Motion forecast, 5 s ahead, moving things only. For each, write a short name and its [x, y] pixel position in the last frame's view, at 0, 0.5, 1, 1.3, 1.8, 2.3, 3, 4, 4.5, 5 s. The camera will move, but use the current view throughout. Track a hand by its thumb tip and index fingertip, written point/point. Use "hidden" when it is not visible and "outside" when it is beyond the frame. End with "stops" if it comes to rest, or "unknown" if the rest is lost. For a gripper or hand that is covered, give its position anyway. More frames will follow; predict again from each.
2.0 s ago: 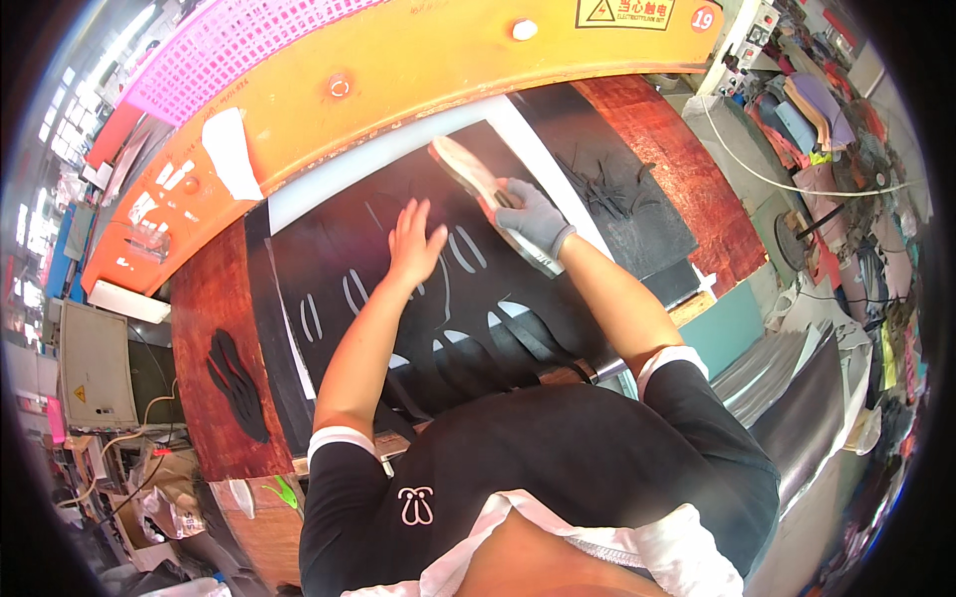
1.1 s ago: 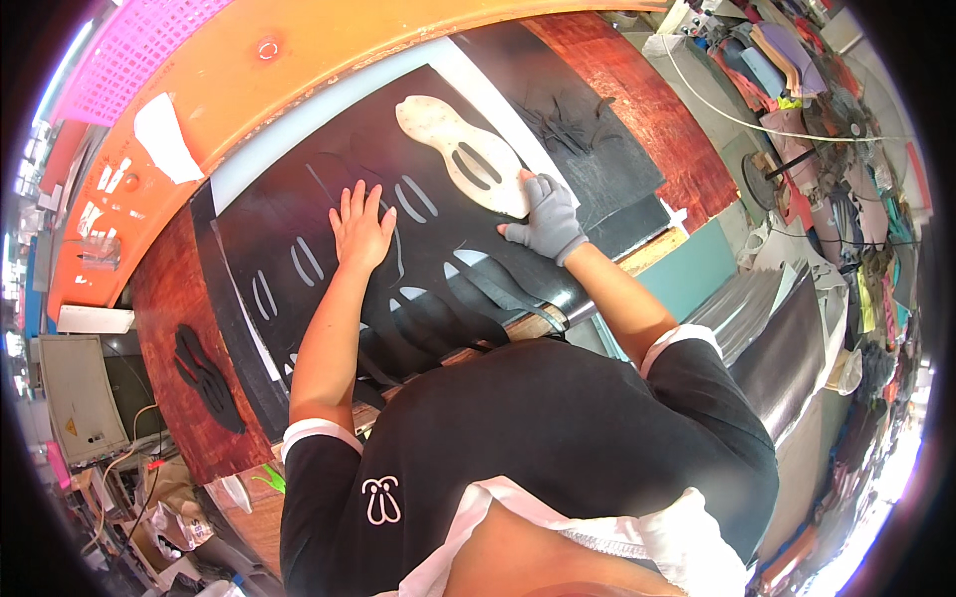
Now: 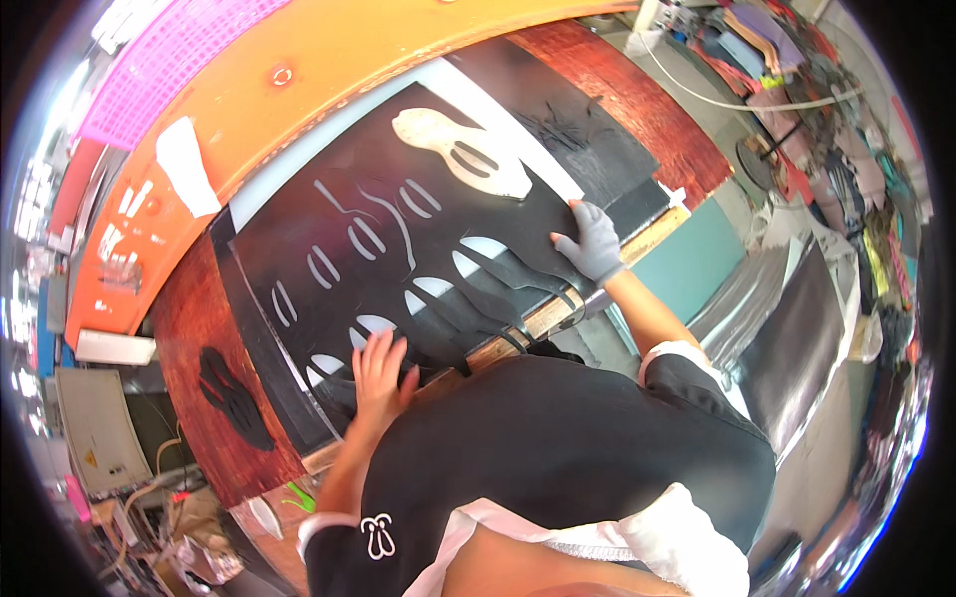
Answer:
sole-shaped cutting die: [463, 152] [463, 152] [463, 152] [463, 152] hidden hidden [453, 144] [448, 157] [477, 129] [539, 112]
red wooden sliding table with white cutting board: [418, 224] [421, 219] [456, 245] [455, 270] [465, 270] [453, 235] [408, 224] [426, 209] stops
bunch of black cut sole pieces: hidden hidden hidden hidden hidden hidden hidden hidden [476, 126] [544, 104]
left hand: [410, 370]/[398, 343] [383, 405]/[371, 399] [369, 388]/[369, 400] [363, 378]/[363, 391] [356, 370]/[355, 382] [364, 366]/[361, 382] [399, 394]/[395, 412] [497, 230]/[484, 204] [497, 238]/[489, 215] [492, 238]/[485, 216]
right hand: [555, 239]/[569, 204] [573, 246]/[585, 231] [581, 231]/[584, 218] [635, 138]/[618, 144] [573, 225]/[580, 222] [591, 229]/[590, 229] [487, 198]/[504, 144] [465, 180]/[473, 147] [485, 105]/[470, 119] [544, 126]/[534, 104]

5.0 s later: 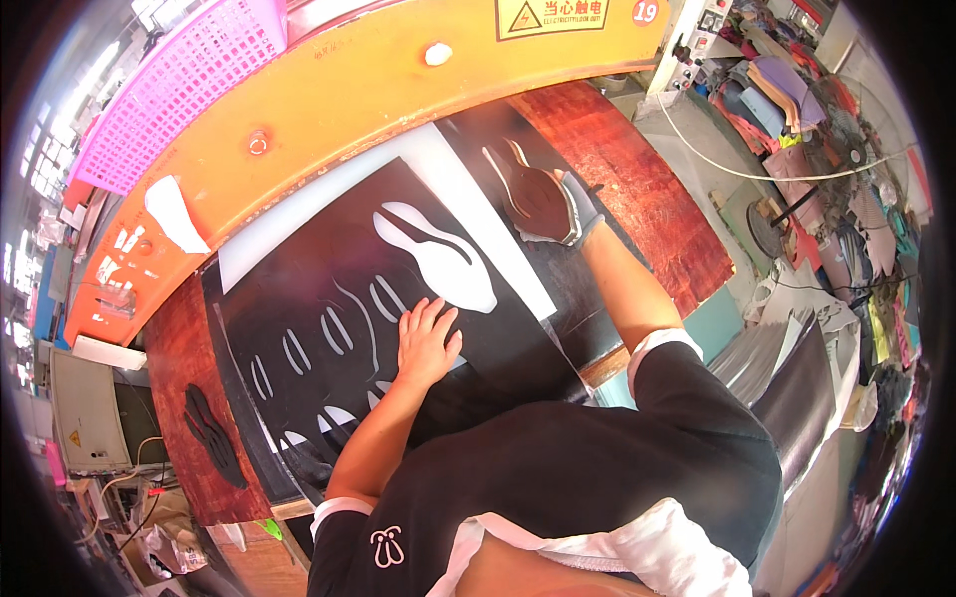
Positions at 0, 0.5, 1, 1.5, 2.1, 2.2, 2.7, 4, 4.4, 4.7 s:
sole-shaped cutting die: [530, 191] [532, 200] [530, 187] [512, 178] [491, 166] [483, 164] [489, 164] [494, 163] [502, 164] [495, 161]
bunch of black cut sole pieces: [530, 194] [531, 203] [518, 192] [498, 182] [472, 167] [461, 163] [468, 162] [477, 162] stops
left hand: [457, 336]/[453, 313] [468, 310]/[446, 275] [555, 227]/[486, 208] [517, 223]/[457, 192] [470, 181]/[463, 186] [461, 181]/[456, 185] [461, 184]/[461, 188] [476, 189]/[451, 186] [497, 191]/[438, 172] [477, 176]/[456, 178]
right hand: [527, 219]/[520, 193] [537, 195]/[516, 195] [540, 187]/[523, 185] [529, 184]/[513, 189] [502, 184]/[499, 169] [486, 189]/[483, 172] [475, 166]/[471, 168] [504, 148]/[501, 152] [524, 125]/[508, 134] [523, 142]/[509, 142]

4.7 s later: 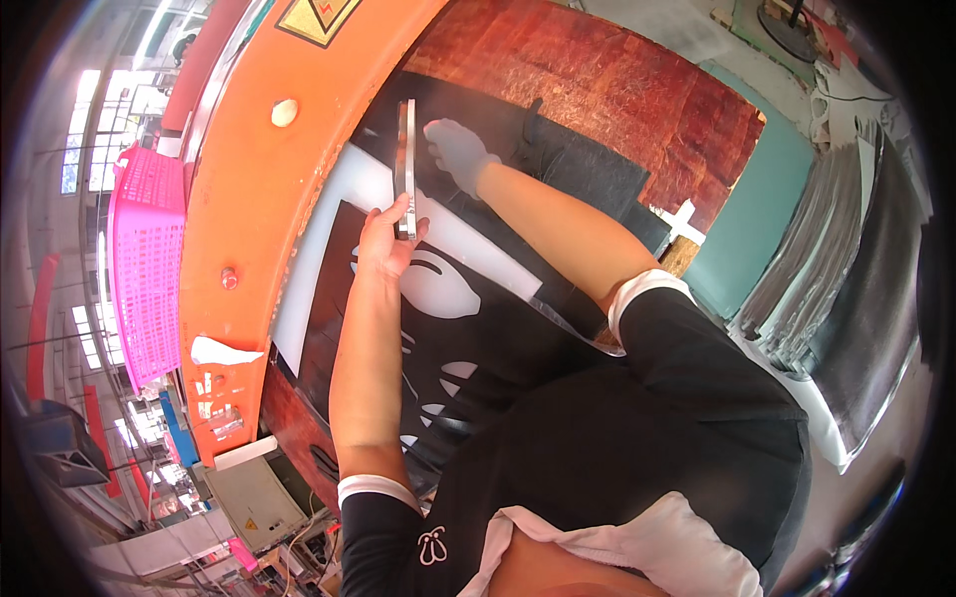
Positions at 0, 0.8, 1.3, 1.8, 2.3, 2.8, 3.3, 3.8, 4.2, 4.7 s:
sole-shaped cutting die: [406, 169] [401, 166] [399, 166] [411, 165] [417, 163] [456, 219] [479, 286] [509, 253] [496, 237] [489, 240]
bunch of black cut sole pieces: [399, 172] [392, 169] [386, 171] [405, 170] [413, 169] [455, 223] [468, 289] [403, 382] [406, 403] [379, 431]
left hand: [400, 194]/[393, 199] [394, 194]/[399, 191] [390, 194]/[397, 189] [411, 194]/[413, 192] [430, 192]/[411, 208] [492, 266]/[448, 255] [512, 331]/[487, 323] [376, 404]/[383, 404] [390, 425]/[399, 426] [357, 456]/[363, 456]
right hand: [419, 130]/[414, 133] [446, 145]/[450, 131] [457, 221]/[456, 206] [443, 165]/[459, 158] [407, 138]/[407, 153] [462, 182]/[440, 206] [489, 260]/[469, 271] [497, 223]/[474, 239] [503, 222]/[503, 201] [524, 272]/[529, 217]

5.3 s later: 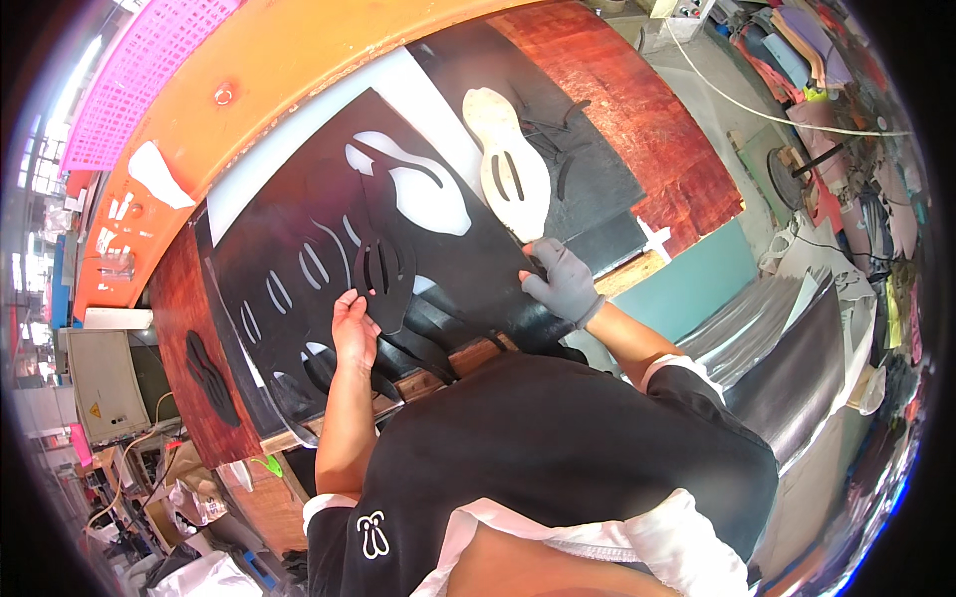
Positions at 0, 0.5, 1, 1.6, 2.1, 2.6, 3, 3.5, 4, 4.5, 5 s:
black sheet with cutouts: [370, 246] [366, 256] [368, 277] stops
bunch of black cut sole pieces: [379, 261] [385, 278] [388, 286] [374, 227] [384, 262] [367, 239] [370, 172] [363, 45] [291, 211] [371, 36] [305, 299]
left hand: [359, 299]/[358, 290] [358, 311]/[360, 295] [373, 317]/[382, 297] [396, 328]/[406, 328] [421, 317]/[411, 315] [436, 328]/[432, 295] [387, 283]/[374, 253] [394, 287]/[380, 260] [315, 228]/[343, 237] [362, 276]/[370, 290] [345, 358]/[359, 347]
right hand: [523, 274]/[525, 251] [512, 323]/[516, 299] [416, 338]/[398, 314] [406, 242]/[388, 231] [430, 286]/[406, 267] [402, 256]/[404, 247] [386, 135]/[397, 132] outside [300, 202]/[307, 201] outside [316, 297]/[315, 287]

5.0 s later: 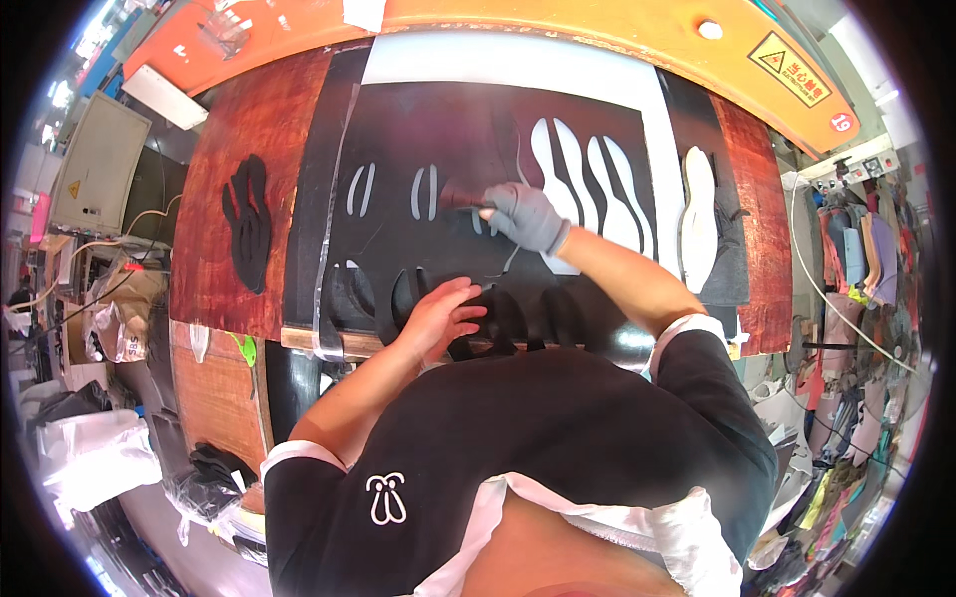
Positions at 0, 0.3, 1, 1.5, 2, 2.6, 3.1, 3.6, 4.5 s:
bunch of black cut sole pieces: [469, 194] [474, 198] [490, 171] [508, 137] [494, 122] [502, 13] [428, 219] [423, 164] [457, 105]
left hand: [467, 282]/[474, 278] [469, 268]/[473, 266] [482, 189]/[497, 199] [498, 177]/[494, 186] [496, 164]/[513, 186] [486, 238]/[491, 234] [413, 273]/[423, 277] [422, 265]/[433, 258] [441, 186]/[445, 199]
right hand: [487, 201]/[489, 190] [495, 221]/[502, 215] [520, 221]/[520, 198] [533, 137]/[525, 131] [526, 116]/[522, 111] [520, 37]/[517, 31] [444, 228]/[447, 216] [443, 199]/[453, 183] [489, 78]/[481, 86]

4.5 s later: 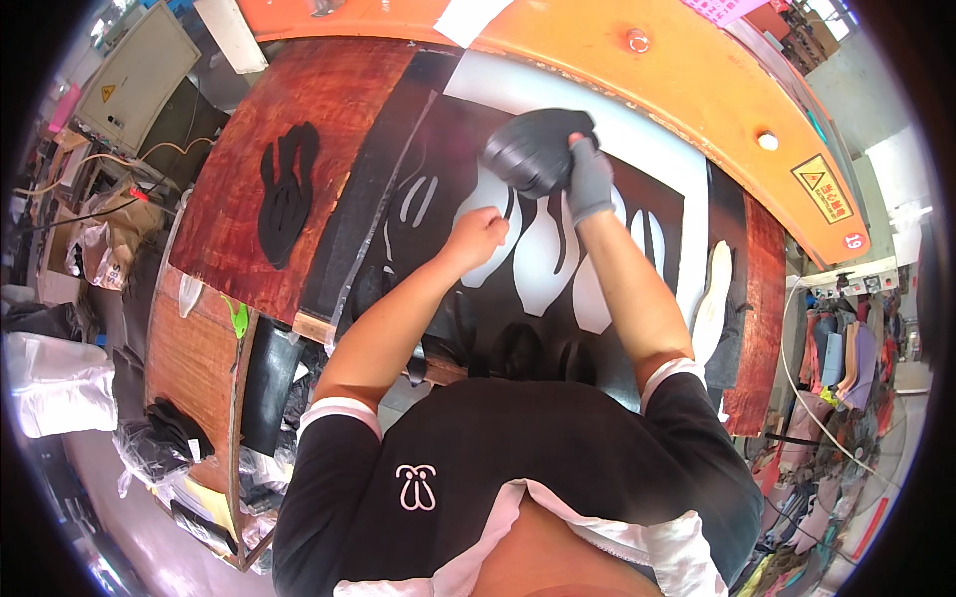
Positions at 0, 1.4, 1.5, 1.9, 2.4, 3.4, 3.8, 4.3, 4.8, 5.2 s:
bunch of black cut sole pieces: [535, 149] [612, 55] [600, 49] [548, 49] [444, 184] [438, 102] [678, 45] [597, 153] [543, 183] [536, 280]
left hand: [501, 221]/[499, 234] [510, 226]/[490, 227] [506, 227]/[487, 218] [396, 242]/[388, 242] [381, 225]/[373, 222] [417, 217]/[408, 179] [425, 238]/[413, 205] [477, 225]/[444, 152] [513, 210]/[481, 160] [476, 222]/[480, 226]
right hand: [573, 134]/[561, 138] [642, 27]/[639, 35] [626, 25]/[626, 34] [562, 27]/[560, 35] [426, 259]/[420, 228] [442, 107]/[446, 108] [718, 41]/[710, 49] [659, 114]/[633, 105] [579, 238]/[581, 195] [532, 289]/[530, 265]

